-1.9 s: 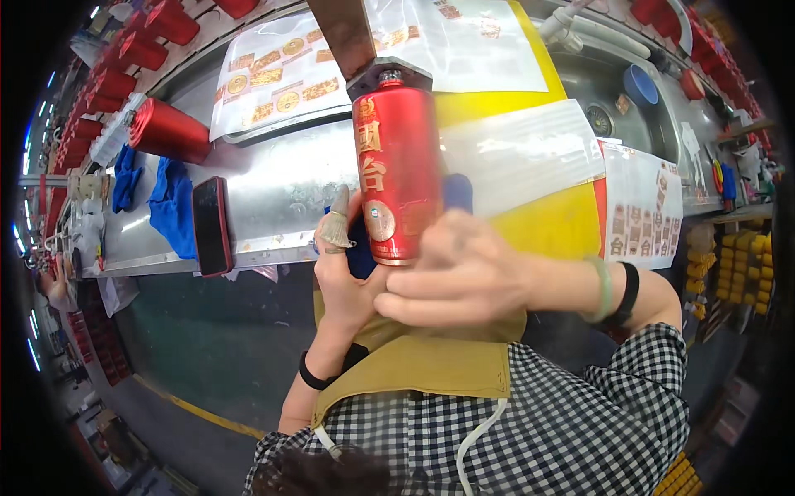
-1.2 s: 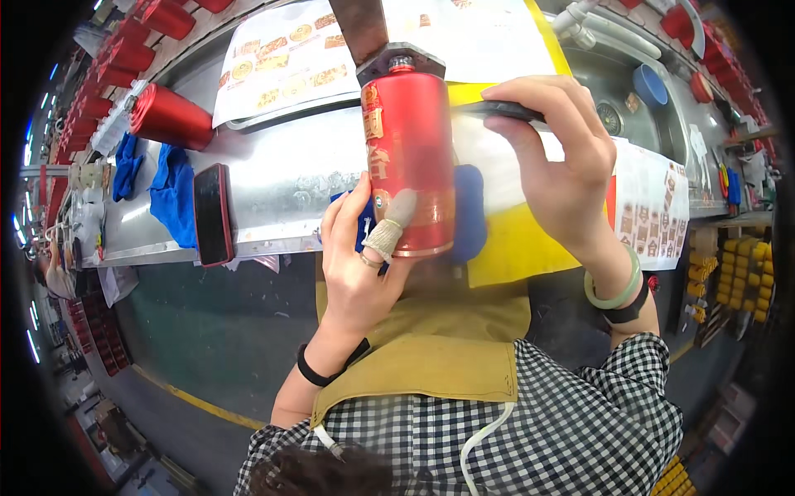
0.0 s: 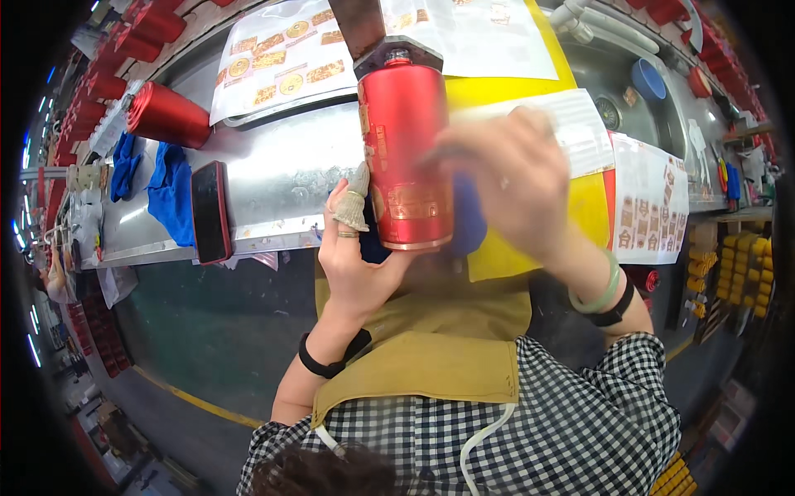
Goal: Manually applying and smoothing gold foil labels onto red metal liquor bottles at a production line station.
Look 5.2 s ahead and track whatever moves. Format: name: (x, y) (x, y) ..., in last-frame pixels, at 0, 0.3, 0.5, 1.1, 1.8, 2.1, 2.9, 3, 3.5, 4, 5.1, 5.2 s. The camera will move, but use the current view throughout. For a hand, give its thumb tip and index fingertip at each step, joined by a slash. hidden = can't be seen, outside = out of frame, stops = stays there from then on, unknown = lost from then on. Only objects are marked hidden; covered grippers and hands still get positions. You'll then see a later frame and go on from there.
dark flat scraper card: (432, 156) (429, 160) (403, 263) (504, 151) (510, 183) (436, 204) (424, 204) (502, 179) (525, 198) stops
left hand: (416, 231)/(362, 173) (408, 232)/(367, 173) (409, 233)/(374, 181) (430, 226)/(416, 190) (413, 230)/(367, 178) (417, 230)/(367, 179) (416, 227)/(362, 171) (413, 223)/(359, 165) (420, 225)/(421, 206) (406, 230)/(414, 217) (418, 235)/(373, 169) (427, 235)/(352, 155)
right hand: (454, 166)/(447, 146) (453, 169)/(445, 155) (443, 258)/(434, 252) (503, 146)/(513, 124) (492, 178)/(496, 164) (461, 210)/(450, 189) (465, 216)/(448, 192) (518, 176)/(505, 163) (531, 184)/(526, 168) (531, 186)/(528, 168) (526, 191)/(527, 170) (519, 198)/(522, 179)

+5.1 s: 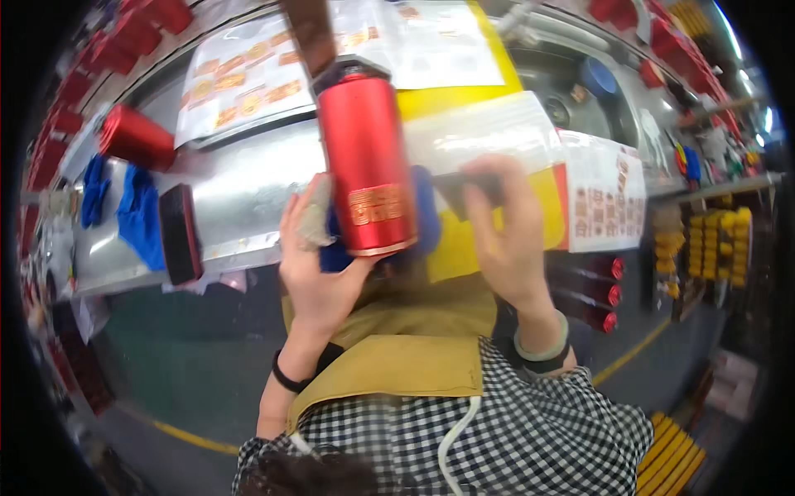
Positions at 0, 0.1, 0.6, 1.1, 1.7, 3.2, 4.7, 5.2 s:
red metal bottle with gold labels: (366, 161) (356, 165) (352, 170) (357, 170) (357, 172) (363, 167) stops
dark flat scraper card: (465, 192) (467, 197) (593, 191) hidden hidden (495, 111) (421, 108) (421, 106)
small square gold foil label: (445, 22) (445, 22) (445, 22) (446, 27) (491, 62) (415, 100) (346, 131) (348, 130)
left hand: (375, 243)/(328, 183) (383, 241)/(307, 170) (383, 245)/(317, 172) (392, 244)/(324, 172) (393, 243)/(323, 171) (394, 240)/(319, 167) (373, 171)/(339, 126) (359, 165)/(333, 124)
right hand: (471, 189)/(470, 169) (465, 197)/(467, 179) (582, 184)/(581, 174) (460, 54)/(446, 36) (485, 71)/(496, 61) (442, 106)/(453, 100) (362, 118)/(391, 108) (361, 119)/(391, 109)

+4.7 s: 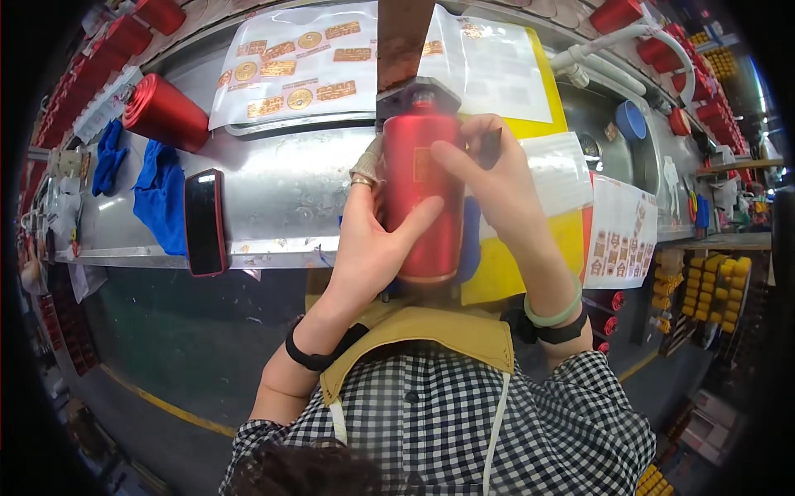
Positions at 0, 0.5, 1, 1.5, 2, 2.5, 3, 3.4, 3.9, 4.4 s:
dark flat scraper card: (489, 146) (490, 144) (493, 181) (452, 244) (452, 246) (534, 178) (478, 160) (479, 160) (485, 157) hidden
left hand: (437, 201)/(403, 144) (425, 193)/(396, 140) (423, 198)/(393, 141) (420, 199)/(392, 138) (420, 198)/(394, 140) (369, 164)/(384, 139) (428, 201)/(392, 140) (428, 200)/(395, 141) (430, 201)/(395, 142) (408, 186)/(390, 140)
right hand: (432, 145)/(457, 137) (431, 147)/(456, 137) (483, 156)/(481, 142) (447, 240)/(445, 215) (448, 240)/(445, 216) (539, 162)/(531, 139) (434, 157)/(453, 149) (435, 156)/(452, 147) (463, 146)/(467, 126) (479, 184)/(463, 163)

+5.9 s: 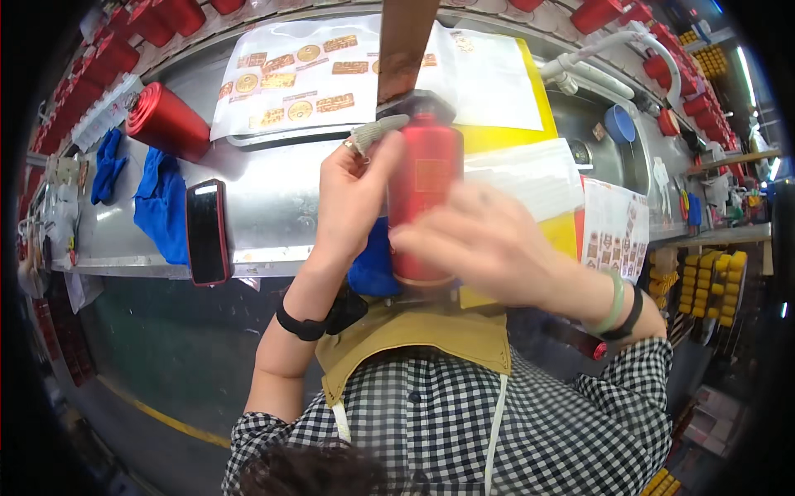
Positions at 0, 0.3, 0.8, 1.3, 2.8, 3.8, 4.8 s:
dark flat scraper card: hidden (421, 165) hidden hidden hidden (511, 227) hidden
left hand: (396, 142)/(402, 122) (327, 156)/(370, 147) (309, 179)/(376, 163) (307, 185)/(377, 166) (412, 270)/(375, 205) (434, 295)/(427, 216) (289, 194)/(360, 167)
right hand: (434, 253)/(414, 234) (444, 186)/(430, 181) (418, 239)/(414, 234) (415, 207)/(407, 193) (427, 262)/(414, 252) (504, 228)/(518, 208) (429, 185)/(419, 171)

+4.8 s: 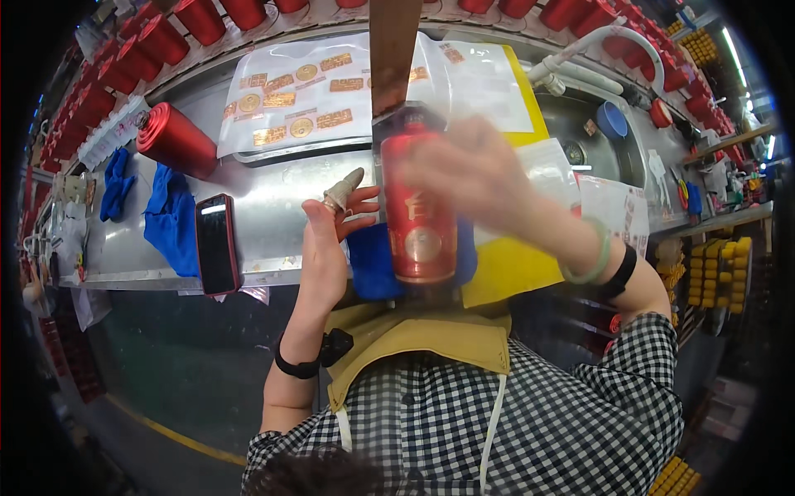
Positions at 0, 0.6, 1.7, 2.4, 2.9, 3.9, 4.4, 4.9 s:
dark flat scraper card: hidden hidden (438, 250) (445, 243) (452, 233) (420, 297) (455, 249) (494, 193)
left hand: (295, 200)/(361, 176) (288, 205)/(368, 174) (342, 179)/(386, 178) (363, 187)/(393, 175) (433, 280)/(368, 196) (416, 264)/(380, 213) (427, 268)/(378, 202) (435, 269)/(387, 210)
right hand: (425, 187)/(415, 174) (424, 267)/(424, 255) (464, 259)/(451, 253) (463, 261)/(455, 259) (467, 244)/(462, 237) (449, 309)/(433, 301) (465, 268)/(451, 253) (461, 269)/(446, 248)

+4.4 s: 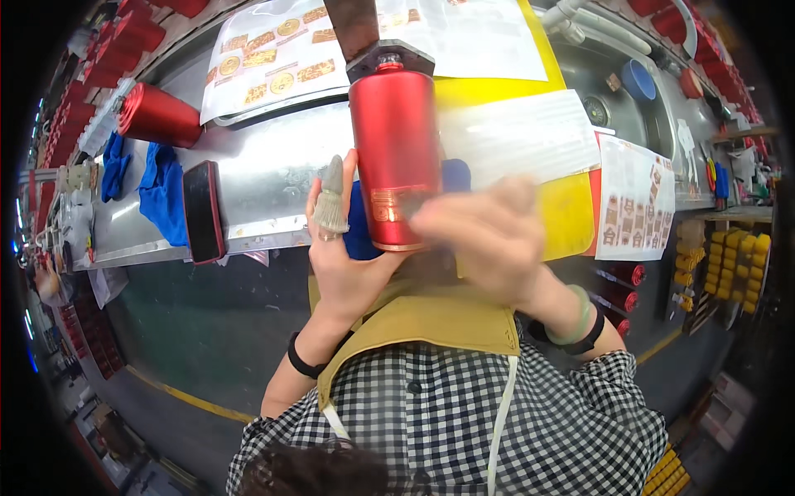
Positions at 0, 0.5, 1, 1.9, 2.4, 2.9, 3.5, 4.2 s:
red metal bottle with gold labels: (396, 157) (394, 159) (396, 156) (651, 289) (591, 334) (604, 338) (613, 322) (628, 379)
dark flat scraper card: (428, 216) (476, 147) (524, 76) (660, 330) hidden hidden hidden (614, 240)
plain red metal bottle: (159, 117) (159, 117) (159, 117) (159, 117) (159, 117) (159, 117) (159, 117) (141, 124)
left hand: (412, 233)/(350, 159) (419, 235)/(357, 169) (408, 231)/(321, 144) (566, 299)/(607, 211) (526, 154)/(576, 134) (415, 83)/(446, 54) (327, 179)/(318, 127) (136, 117)/(120, 115)
right hand: (448, 237)/(428, 219) (440, 239)/(416, 215) (521, 76)/(525, 48) (656, 322)/(675, 307) (591, 341)/(591, 340) (609, 347)/(609, 345) (622, 333)/(626, 331) (597, 211)/(600, 196)

